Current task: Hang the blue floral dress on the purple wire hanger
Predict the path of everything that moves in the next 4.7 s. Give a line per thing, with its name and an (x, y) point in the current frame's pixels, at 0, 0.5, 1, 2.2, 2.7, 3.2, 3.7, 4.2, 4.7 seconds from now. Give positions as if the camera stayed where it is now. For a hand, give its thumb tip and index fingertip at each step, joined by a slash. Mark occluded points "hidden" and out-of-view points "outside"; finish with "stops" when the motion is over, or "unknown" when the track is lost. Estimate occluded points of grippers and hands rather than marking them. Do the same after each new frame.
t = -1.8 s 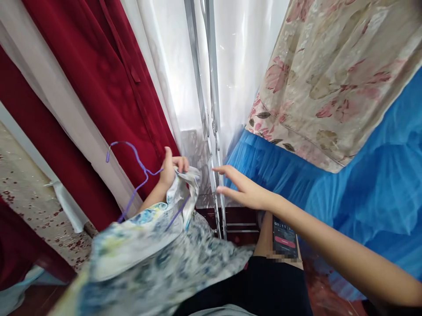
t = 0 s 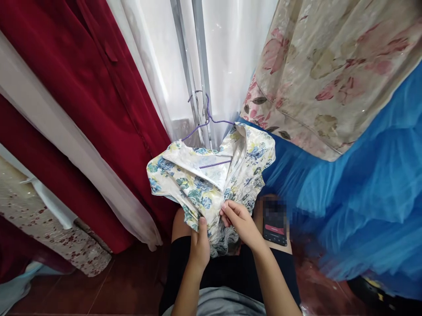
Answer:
blue floral dress: (212, 186) (220, 181) (208, 181) (227, 183) (233, 177) (241, 196) (221, 227) (222, 236) (201, 192)
left hand: (201, 214)/(198, 204) (223, 214)/(223, 212) (218, 221)/(226, 224) unknown
right hand: (221, 205)/(222, 217) (223, 211)/(221, 221) (218, 138)/(214, 146) (227, 188)/(222, 193) (247, 192)/(242, 196) (218, 209)/(223, 199) (219, 205)/(219, 218) (230, 220)/(228, 218) (227, 161)/(220, 147)

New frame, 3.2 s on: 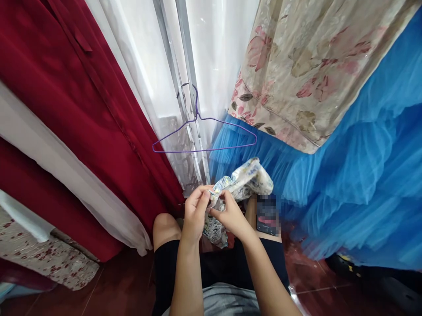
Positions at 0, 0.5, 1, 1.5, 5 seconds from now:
blue floral dress: (232, 191) (214, 224) (215, 232) (192, 191) hidden
left hand: (208, 191)/(215, 190) (203, 199)/(208, 191) (187, 227)/(185, 228) (151, 157)/(153, 163) unknown
right hand: (210, 207)/(215, 196) (211, 202)/(212, 215) (223, 216)/(221, 214) (217, 158)/(210, 145) (220, 223)/(217, 221)

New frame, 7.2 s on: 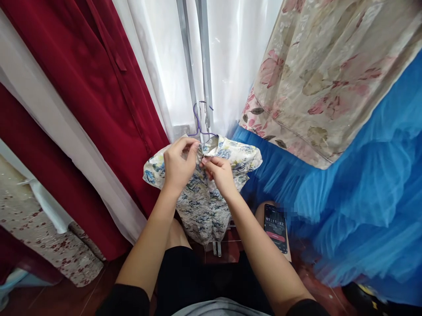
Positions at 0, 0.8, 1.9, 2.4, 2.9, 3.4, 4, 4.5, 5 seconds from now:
blue floral dress: (203, 191) (212, 183) (243, 249) (230, 206) (218, 190) (208, 181) (208, 185) (147, 239) (209, 191)
purple wire hanger: (201, 137) (201, 137) (201, 137) (201, 137) (201, 137) (201, 137) (176, 130) (152, 185) (210, 127)
left hand: (199, 144)/(200, 145) (156, 181)/(156, 183) unknown
right hand: (203, 157)/(203, 167) (205, 192)/(203, 200) (243, 221)/(248, 225) (241, 147)/(245, 144) (228, 145)/(224, 143) (229, 143)/(225, 146) (238, 118)/(233, 134) (221, 171)/(225, 181) (256, 138)/(250, 140)

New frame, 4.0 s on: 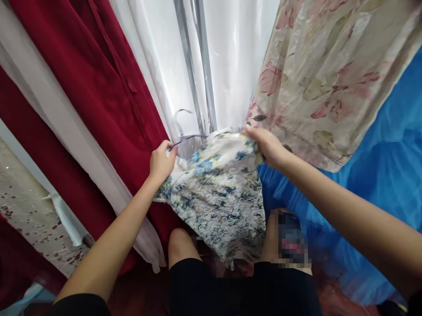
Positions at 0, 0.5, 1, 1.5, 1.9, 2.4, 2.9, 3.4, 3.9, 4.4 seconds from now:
blue floral dress: (216, 193) (161, 249) (217, 200) (214, 199) (212, 198) (227, 191) (227, 189) (223, 196) (224, 189) (239, 196)
purple wire hanger: (185, 142) (167, 196) (217, 138) (220, 151) stops
left hand: (177, 147)/(175, 150) (205, 154)/(211, 161) (168, 174)/(180, 170) unknown
right hand: (242, 127)/(238, 142) (228, 179)/(233, 189) (262, 145)/(255, 147) (271, 178)/(270, 177) (223, 208)/(227, 222) (229, 210)/(228, 222) (233, 195)/(230, 204) (227, 160)/(223, 168) (222, 179)/(222, 188) (255, 200)/(249, 206)

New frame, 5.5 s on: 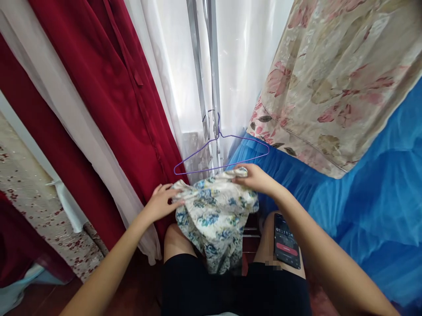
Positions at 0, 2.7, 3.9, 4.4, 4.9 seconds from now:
blue floral dress: (216, 215) hidden (206, 199) stops
purple wire hanger: (220, 151) hidden (211, 152) stops
right hand: (232, 181)/(233, 178) outside/(237, 242) (235, 235)/(235, 241) (220, 202)/(222, 208) (227, 205)/(229, 212)

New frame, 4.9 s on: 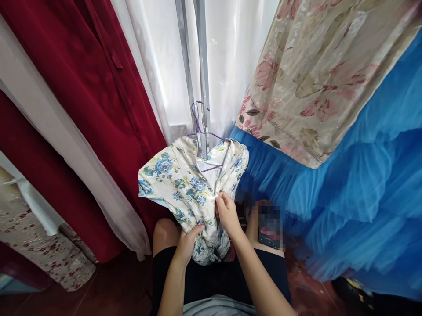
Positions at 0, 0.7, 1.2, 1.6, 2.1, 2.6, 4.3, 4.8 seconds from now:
blue floral dress: (196, 193) (199, 194) (202, 188) (200, 188) (200, 188) (200, 187) (208, 183) (215, 210)
left hand: (204, 224)/(198, 208) (187, 217)/(179, 212) (215, 210)/(215, 211) (206, 213)/(208, 217) (212, 217)/(214, 218) (210, 219)/(212, 220) (145, 177)/(142, 178) (183, 197)/(186, 197)
right hand: (216, 197)/(218, 203) (220, 207)/(222, 217) (215, 206)/(213, 214) (206, 143)/(202, 147) (201, 153)/(204, 164) (205, 162)/(206, 161) (200, 192)/(202, 188) (228, 206)/(224, 198)

